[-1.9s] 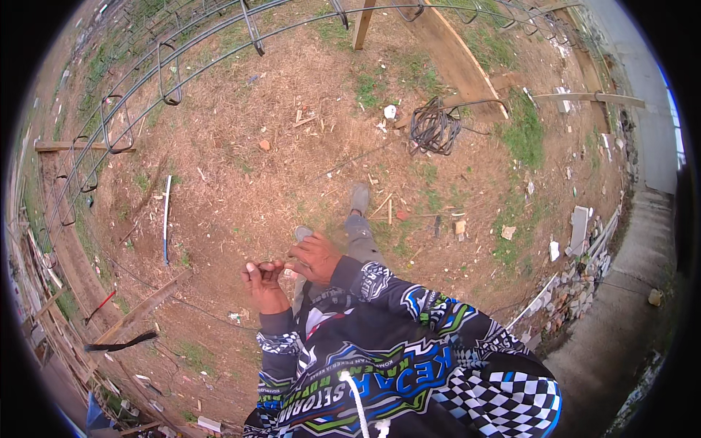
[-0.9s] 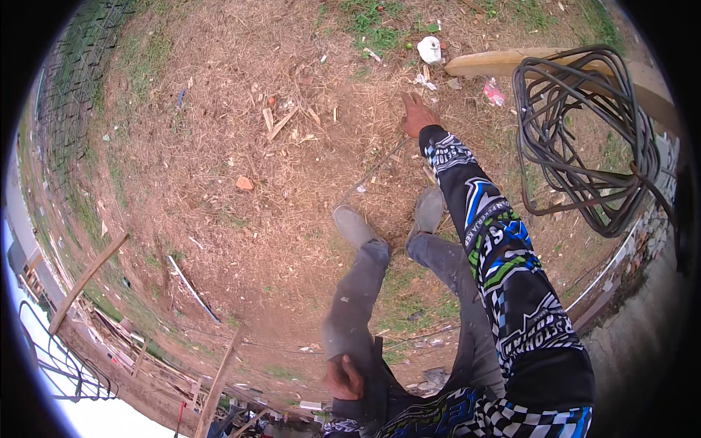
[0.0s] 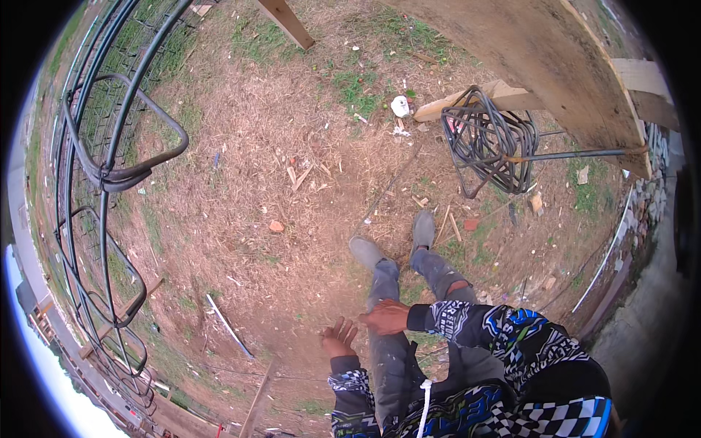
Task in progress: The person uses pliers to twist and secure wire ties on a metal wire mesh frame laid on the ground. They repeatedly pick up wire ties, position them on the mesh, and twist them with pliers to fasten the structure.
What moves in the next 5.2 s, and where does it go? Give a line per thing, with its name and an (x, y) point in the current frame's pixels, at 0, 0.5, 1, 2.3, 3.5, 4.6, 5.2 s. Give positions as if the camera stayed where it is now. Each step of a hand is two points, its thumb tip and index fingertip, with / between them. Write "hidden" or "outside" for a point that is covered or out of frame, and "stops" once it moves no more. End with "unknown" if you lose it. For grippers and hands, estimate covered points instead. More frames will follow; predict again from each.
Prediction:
left hand: (323, 327)/(329, 325) (283, 281)/(293, 280) (324, 231)/(333, 232) (341, 297)/(346, 300) (666, 182)/(662, 190) unknown
right hand: (373, 329)/(369, 322) (353, 231)/(347, 230) (373, 81)/(379, 69) (377, 330)/(381, 329) (662, 211)/(653, 225) unknown

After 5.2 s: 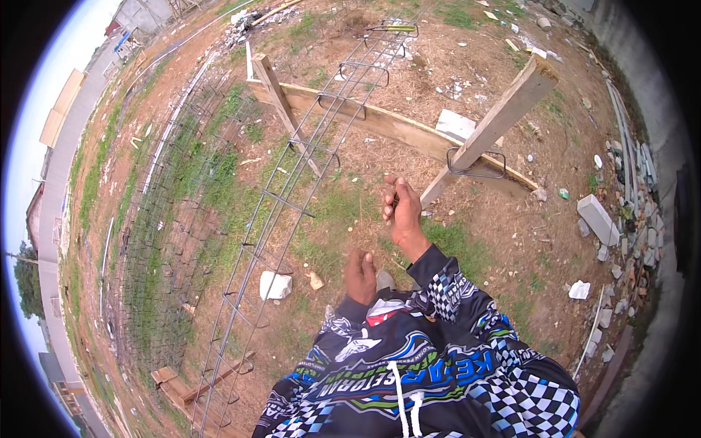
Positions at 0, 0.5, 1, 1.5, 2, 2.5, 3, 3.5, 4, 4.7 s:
left hand: (368, 255)/(367, 259) (392, 159)/(392, 165) (409, 143)/(410, 149) (365, 162)/(368, 163) (338, 173)/(340, 171) (422, 160)/(428, 165) (592, 185)/(591, 191) (577, 115)/(578, 117) (534, 79)/(530, 78) (407, 87)/(403, 90)
right hand: (400, 177)/(385, 179) (448, 69)/(436, 78) (409, 136)/(415, 125) (410, 137)/(415, 125) (397, 203)/(392, 205) (543, 244)/(550, 253) (590, 227)/(592, 230) (597, 199)/(601, 201) (574, 133)/(573, 133) (535, 71)/(529, 68)

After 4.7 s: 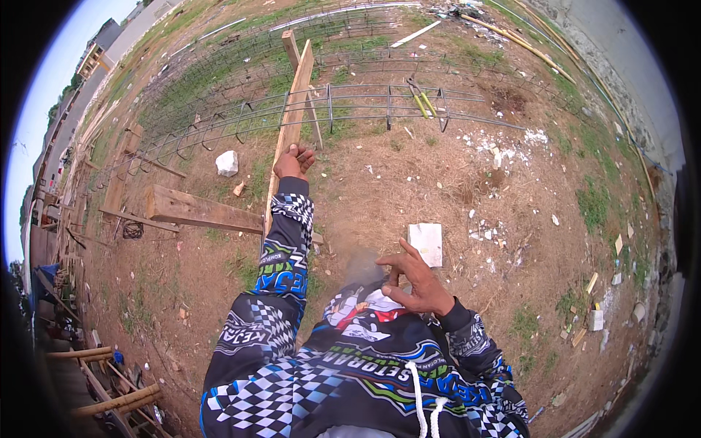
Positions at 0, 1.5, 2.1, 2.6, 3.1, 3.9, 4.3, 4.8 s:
thin wire tie: hidden hidden (332, 155) (331, 143) (333, 140) (338, 139) (340, 136) (344, 132)
left hand: (293, 145)/(297, 145) (257, 101)/(260, 102) (330, 149)/(329, 151) (333, 135)/(330, 137) (330, 131)/(332, 128) (341, 129)/(335, 139) stops
right hand: (388, 289)/(386, 277) (381, 151)/(374, 152) (336, 158)/(333, 163) (331, 148)/(328, 152) (336, 146)/(332, 153) (341, 140)/(334, 149) (339, 138)/(338, 148) (348, 126)/(353, 126)

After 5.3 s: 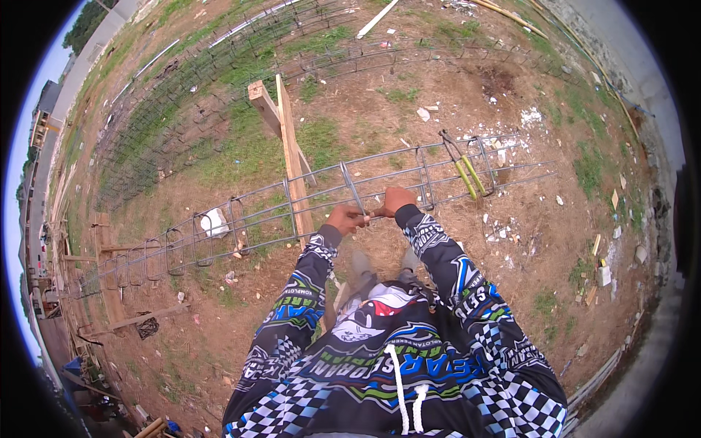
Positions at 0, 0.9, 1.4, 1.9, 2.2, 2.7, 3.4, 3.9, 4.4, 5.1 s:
pliers with yellow-green handles: (462, 166) (462, 166) (462, 166) (462, 166) (462, 166) (461, 160) (406, 248) (395, 251) (398, 258) (407, 229)
left hand: (369, 218)/(367, 220) (372, 219)/(366, 224) (371, 221)/(364, 224) (369, 221)/(362, 225) (370, 221)/(362, 224) (371, 213)/(361, 204) (373, 216)/(369, 217) stops
right hand: (373, 218)/(390, 204) (383, 241)/(382, 226) (374, 251)/(377, 241) (385, 230)/(386, 228) (362, 251)/(363, 260) (462, 175)/(470, 160) (421, 268)/(407, 234) (410, 272)/(405, 242) (399, 280)/(402, 272) (426, 240)/(422, 219)

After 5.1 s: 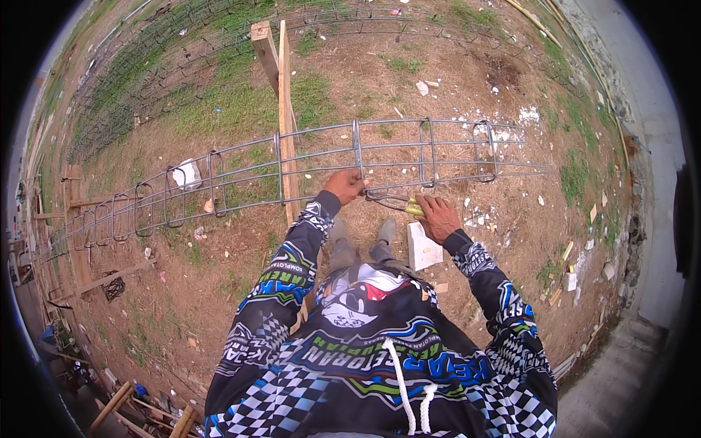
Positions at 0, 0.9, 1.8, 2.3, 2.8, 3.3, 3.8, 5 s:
pliers with yellow-green handles: (402, 205) (401, 206) (392, 226) (383, 235) (384, 232) (382, 239) (385, 235) (420, 222)
left hand: (367, 181)/(357, 186) (366, 181)/(357, 187) (363, 184)/(353, 188) (356, 183)/(344, 182) (379, 205)/(386, 214) (370, 204)/(380, 217) (369, 200)/(381, 211) (390, 201)/(403, 193)
right hand: (418, 219)/(418, 197) (420, 218)/(420, 205) (402, 252)/(409, 226) (391, 247)/(384, 261) (387, 265)/(391, 254) (384, 269)/(387, 266) (389, 264)/(388, 261) (428, 243)/(419, 254)

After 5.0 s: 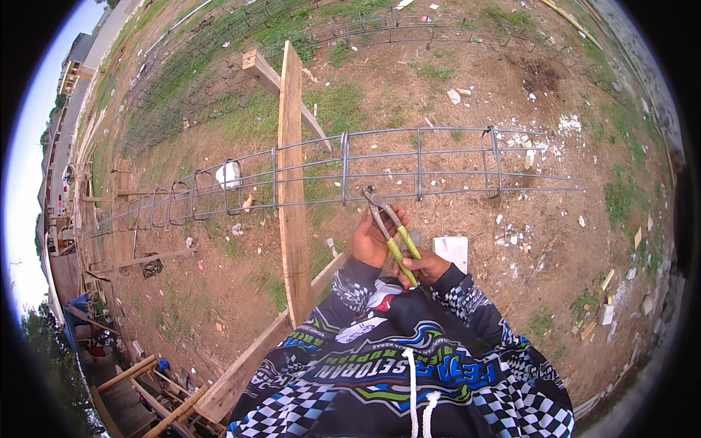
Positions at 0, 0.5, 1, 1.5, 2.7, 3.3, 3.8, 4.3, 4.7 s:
pliers with yellow-green handles: (394, 234) (416, 195) (432, 189) (475, 167) stops
thin wire tie: hidden hidden (349, 129) (380, 154) (363, 146) (349, 144) (359, 148) (344, 141) (329, 146)
left hand: (368, 212)/(384, 204) (420, 215)/(413, 212) (337, 121)/(347, 126) (375, 150)/(377, 150) (336, 130)/(348, 132) (337, 124)/(345, 129) (352, 152)/(356, 139) (325, 125)/(327, 123) (327, 144)/(322, 150)
right hand: (401, 258)/(395, 268) (418, 226)/(416, 221) (432, 214)/(429, 202) (469, 191)/(480, 185) (384, 140)/(387, 153) (359, 145)/(367, 150) (390, 162)/(394, 172) (349, 159)/(357, 163) (335, 150)/(338, 152)

